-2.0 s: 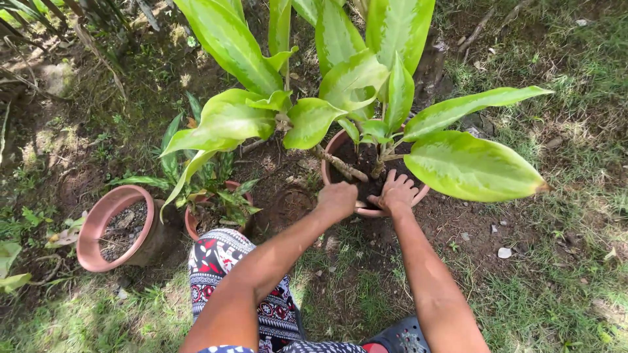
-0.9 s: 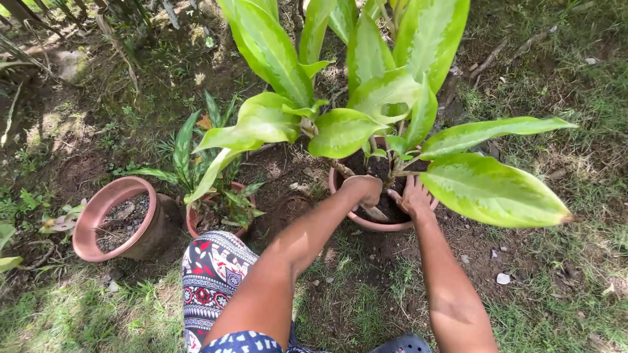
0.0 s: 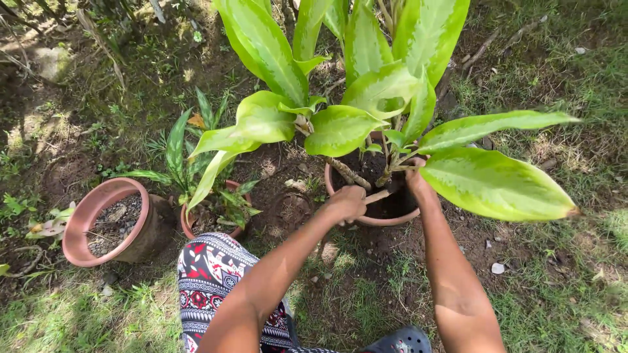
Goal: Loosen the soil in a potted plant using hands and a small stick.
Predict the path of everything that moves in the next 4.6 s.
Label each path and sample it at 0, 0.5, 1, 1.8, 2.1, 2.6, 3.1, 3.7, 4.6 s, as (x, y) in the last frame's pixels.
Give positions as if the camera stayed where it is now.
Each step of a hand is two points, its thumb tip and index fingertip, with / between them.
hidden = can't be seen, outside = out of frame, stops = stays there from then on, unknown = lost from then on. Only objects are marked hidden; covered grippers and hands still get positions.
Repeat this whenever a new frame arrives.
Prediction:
small flat wooden stick: (375, 197) (391, 206) (389, 211) (367, 213) (368, 214) (370, 215) (380, 204) (392, 201) (372, 210)
left hand: (363, 205)/(363, 195) (383, 206)/(378, 205) (390, 229)/(391, 223) (360, 208)/(356, 207) (377, 219)/(370, 212) (356, 220)/(356, 223) (372, 192)/(369, 195) (388, 216)/(385, 209) (357, 220)/(358, 217)
right hand: (407, 172)/(409, 162) (389, 182)/(408, 166) (401, 188)/(403, 165) (390, 193)/(396, 174) (387, 203)/(396, 190) (398, 186)/(398, 180) (393, 190)/(400, 174) (399, 172)/(403, 169) (389, 203)/(397, 186)

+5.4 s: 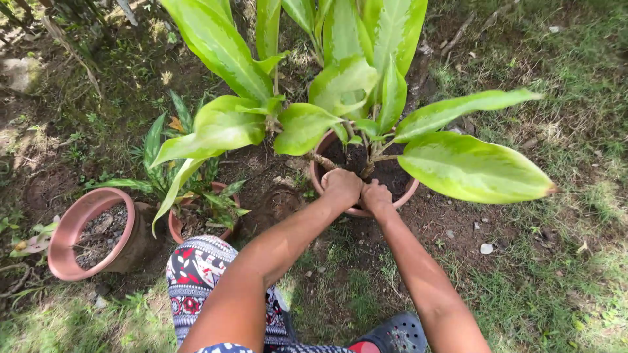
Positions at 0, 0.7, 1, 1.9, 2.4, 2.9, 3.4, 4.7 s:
small flat wooden stick: hidden hidden (342, 197) (355, 183) (355, 189) (369, 212) (371, 180) (353, 207)
left hand: (346, 193)/(342, 190) (360, 182)/(358, 179) (345, 183)/(344, 178) (338, 184)/(340, 188) (349, 172)/(347, 170) (359, 215)/(352, 214) (362, 188)/(356, 194) (342, 210)/(338, 210)
right hand: (356, 194)/(359, 188) (385, 179)/(383, 172) (376, 193)/(377, 185) (380, 177)/(377, 171) (384, 164)/(382, 159) (369, 202)/(387, 183) (393, 171)/(397, 167) (374, 205)/(373, 190)

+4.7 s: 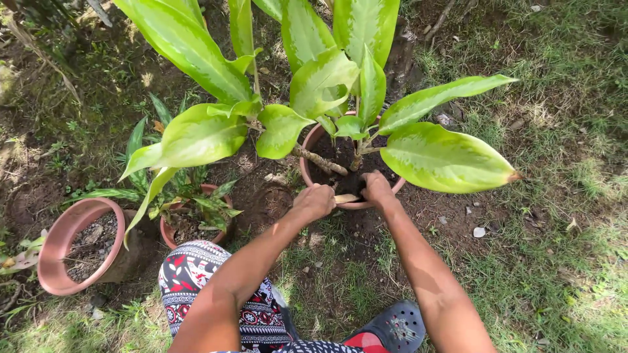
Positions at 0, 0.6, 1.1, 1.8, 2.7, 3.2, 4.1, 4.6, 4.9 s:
small flat wooden stick: (343, 198) (342, 174) (324, 183) (325, 191) (318, 194) (324, 192) (331, 174) (330, 189) (331, 194)
left hand: (333, 202)/(329, 202) (327, 171)/(325, 168) (314, 182)/(315, 174) (308, 202)/(309, 200) (311, 179)/(311, 174) (312, 186)/(310, 179) (323, 167)/(319, 164) (316, 181)/(319, 175) (317, 199)/(323, 192)
right hand: (366, 193)/(363, 178) (366, 148)/(373, 140) (383, 160)/(384, 155) (360, 194)/(356, 185) (359, 181)/(360, 174) (350, 203)/(362, 175) (370, 163)/(373, 152) (363, 196)/(372, 170) (346, 200)/(349, 175)

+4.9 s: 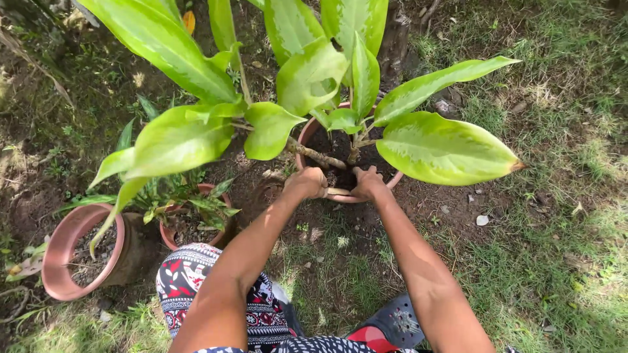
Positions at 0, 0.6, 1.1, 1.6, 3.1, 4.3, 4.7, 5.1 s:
small flat wooden stick: (337, 191) (335, 190) (338, 169) (350, 188) (342, 183) (342, 181) (331, 185) (322, 188)
left hand: (322, 197)/(328, 190) (321, 197)/(323, 188) (319, 168)/(316, 167) (332, 187)/(325, 186) (327, 173)/(320, 173) (327, 179)/(325, 179) (330, 174)/(327, 174) (316, 185)/(310, 180)
right hand: (352, 197)/(355, 170) (373, 178)/(369, 168) (369, 145)/(378, 126) (370, 185)/(375, 154) (366, 174)/(378, 148) (369, 153)/(377, 141) (355, 192)/(360, 169) (347, 198)/(344, 174)

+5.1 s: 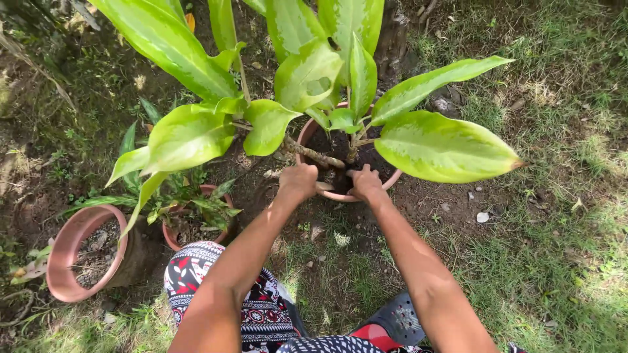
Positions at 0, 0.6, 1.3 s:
small flat wooden stick: (323, 186) (338, 170) (323, 170)
left hand: (317, 183)/(311, 179) (322, 170)/(321, 163) (316, 150)/(317, 146)
right hand: (348, 196)/(345, 172) (367, 170)/(362, 163) (359, 168)/(363, 156)

